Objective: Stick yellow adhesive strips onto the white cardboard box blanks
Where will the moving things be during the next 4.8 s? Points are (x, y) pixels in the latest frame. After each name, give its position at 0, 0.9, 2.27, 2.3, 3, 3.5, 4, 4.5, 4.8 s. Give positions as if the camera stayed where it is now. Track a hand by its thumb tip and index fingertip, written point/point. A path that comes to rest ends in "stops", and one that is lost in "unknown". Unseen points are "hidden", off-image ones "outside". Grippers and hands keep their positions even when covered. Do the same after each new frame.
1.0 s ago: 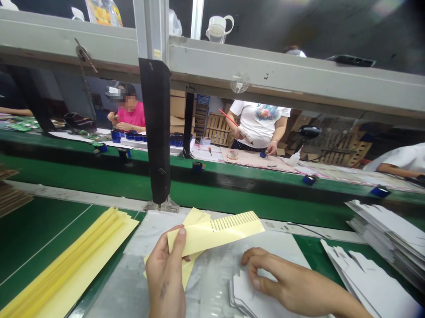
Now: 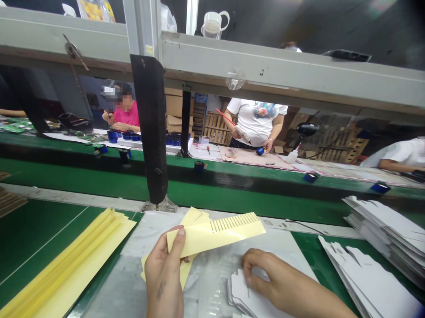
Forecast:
yellow sticker backing sheet: (215, 233) (218, 235) (223, 241) (224, 242) (239, 265) (258, 261) (256, 267) (249, 267) (248, 269)
white cardboard box blank: (262, 299) (265, 297) (404, 315) (404, 315) (362, 274) stops
left hand: (185, 227)/(183, 226) (189, 227)/(185, 226) (195, 230)/(191, 228) (197, 230)/(192, 228) (220, 255)/(225, 256) (245, 264)/(224, 223) (255, 262)/(255, 258) (247, 266)/(254, 264) (247, 267)/(258, 264)
right hand: (251, 278)/(250, 282) (253, 286)/(238, 255) (410, 269)/(408, 275) (409, 271)/(408, 276) (265, 262)/(260, 258) (278, 264)/(280, 265) (283, 266)/(281, 270) (269, 266)/(260, 261) (268, 271)/(260, 265)

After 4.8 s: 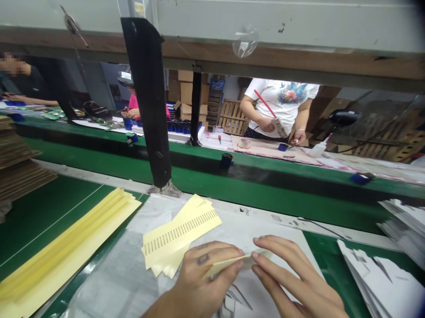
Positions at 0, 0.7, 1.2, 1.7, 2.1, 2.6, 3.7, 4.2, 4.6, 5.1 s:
yellow sticker backing sheet: (239, 261) (191, 214) (195, 214) (195, 216) (194, 217) (195, 216) (196, 219) (195, 219) (209, 233) (218, 247)
white cardboard box blank: (251, 299) (251, 299) (251, 299) (251, 299) (251, 299) (251, 299) (263, 292) (316, 310) (388, 293) (388, 293)
left hand: (238, 259)/(250, 258) (192, 203)/(189, 205) (196, 206)/(190, 204) (195, 207)/(194, 210) (195, 207)/(194, 207) (196, 207)/(195, 207) (197, 209)/(196, 211) (199, 211)/(194, 214) (212, 222)/(207, 232) (224, 242)/(224, 241)
right hand: (263, 266)/(253, 259) (256, 266)/(255, 275) (252, 269)/(252, 279) (249, 270)/(249, 276) (250, 268)/(247, 275) (249, 278)/(245, 276) (270, 303)/(261, 263) (322, 288)/(328, 287) unknown

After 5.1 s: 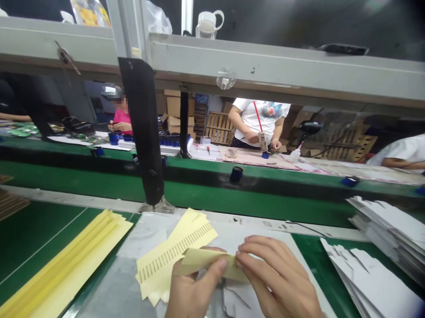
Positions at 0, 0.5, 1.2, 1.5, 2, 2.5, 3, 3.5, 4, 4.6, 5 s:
yellow sticker backing sheet: (218, 261) (202, 246) (190, 234) (190, 233) (191, 234) (192, 235) (193, 236) (199, 243) (216, 260) (213, 260) (210, 256)
white cardboard box blank: (244, 300) (244, 300) (244, 300) (244, 300) (244, 300) (259, 299) (265, 299) (397, 301) (366, 284) stops
left hand: (223, 255)/(223, 255) (201, 234)/(197, 237) (181, 220)/(180, 224) (180, 220)/(180, 225) (183, 221)/(181, 224) (185, 222)/(181, 225) (189, 222)/(184, 226) (197, 229)/(192, 229) (215, 246)/(212, 258) (217, 250)/(217, 247) (208, 242)/(206, 241)
right hand: (247, 261)/(237, 259) (262, 259)/(264, 270) (246, 273)/(243, 279) (242, 271)/(240, 274) (246, 284)/(240, 278) (244, 279)/(240, 268) (254, 286)/(246, 260) (379, 250)/(378, 258) (243, 251)/(239, 246) (243, 260)/(233, 260) (253, 270)/(249, 275)

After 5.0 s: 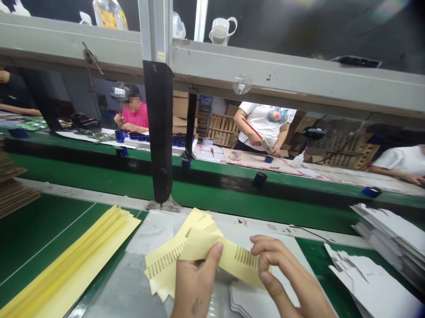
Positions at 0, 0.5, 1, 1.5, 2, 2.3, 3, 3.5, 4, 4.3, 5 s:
yellow sticker backing sheet: (222, 254) (201, 235) (199, 233) (201, 233) (201, 234) (199, 233) (196, 233) (202, 237) (231, 258) (230, 257) (231, 263)
white cardboard box blank: (256, 302) (256, 302) (256, 302) (256, 302) (256, 302) (256, 302) (288, 303) outside (379, 290) stops
left hand: (220, 240)/(217, 240) (199, 224)/(194, 220) (200, 224)/(193, 218) (199, 224)/(195, 219) (200, 224)/(197, 223) (198, 223)/(196, 223) (197, 222)/(188, 233) (204, 226)/(196, 230) (228, 245)/(225, 252) (229, 251)/(235, 253) (232, 252)/(234, 254)
right hand: (266, 269)/(263, 274) (265, 284)/(259, 289) (260, 289)/(253, 291) (257, 284)/(251, 288) (254, 285)/(249, 287) (250, 276)/(235, 261) (273, 315)/(270, 276) (402, 267)/(399, 276) (257, 258)/(254, 251) (252, 254)/(250, 253) (258, 265)/(253, 265)

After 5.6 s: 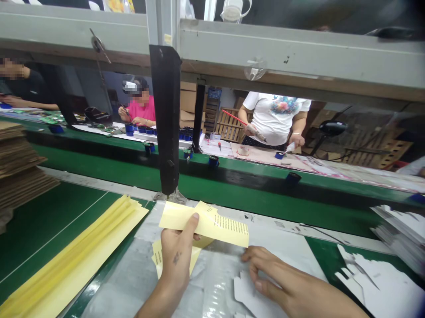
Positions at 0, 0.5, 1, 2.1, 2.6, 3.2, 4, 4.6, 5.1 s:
yellow sticker backing sheet: (205, 224) (206, 225) (207, 226) (202, 222) (229, 242) (231, 251) (223, 257) (187, 225) (193, 226)
white cardboard box blank: (259, 302) (259, 302) (259, 302) outside outside (393, 295) stops
left hand: (199, 210)/(196, 215) (201, 212)/(197, 218) (202, 213)/(199, 218) (205, 211)/(199, 212) (226, 228)/(219, 226) (240, 253)/(239, 246) (236, 251)/(238, 252) (202, 214)/(196, 219) (207, 213)/(203, 218)
right hand: (256, 278)/(257, 289) (255, 283)/(256, 293) (254, 282)/(252, 293) (316, 292)/(316, 287) (358, 270)/(354, 259) (263, 259)/(261, 265) (255, 263)/(248, 262) (271, 277)/(272, 286) (259, 280)/(258, 290)

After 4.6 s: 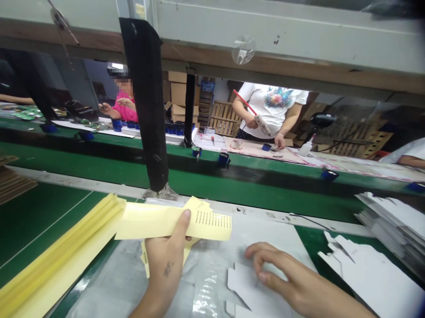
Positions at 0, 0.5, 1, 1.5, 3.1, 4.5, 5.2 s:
yellow sticker backing sheet: (175, 223) (181, 224) (182, 225) (183, 226) (184, 228) (218, 254) (211, 250)
white cardboard box blank: (258, 296) (258, 296) (258, 296) (258, 296) (412, 308) (383, 288) (383, 288)
left hand: (191, 211)/(186, 216) (195, 210)/(192, 215) (194, 211)/(192, 214) (195, 211)/(193, 217) (205, 217)/(195, 222) (232, 247)/(231, 249) (229, 248)/(224, 256)
right hand: (261, 270)/(262, 278) (249, 273)/(249, 282) (247, 272)/(248, 282) (249, 262)/(242, 248) (395, 254)/(391, 247) (259, 263)/(255, 267) (249, 268)/(237, 266)

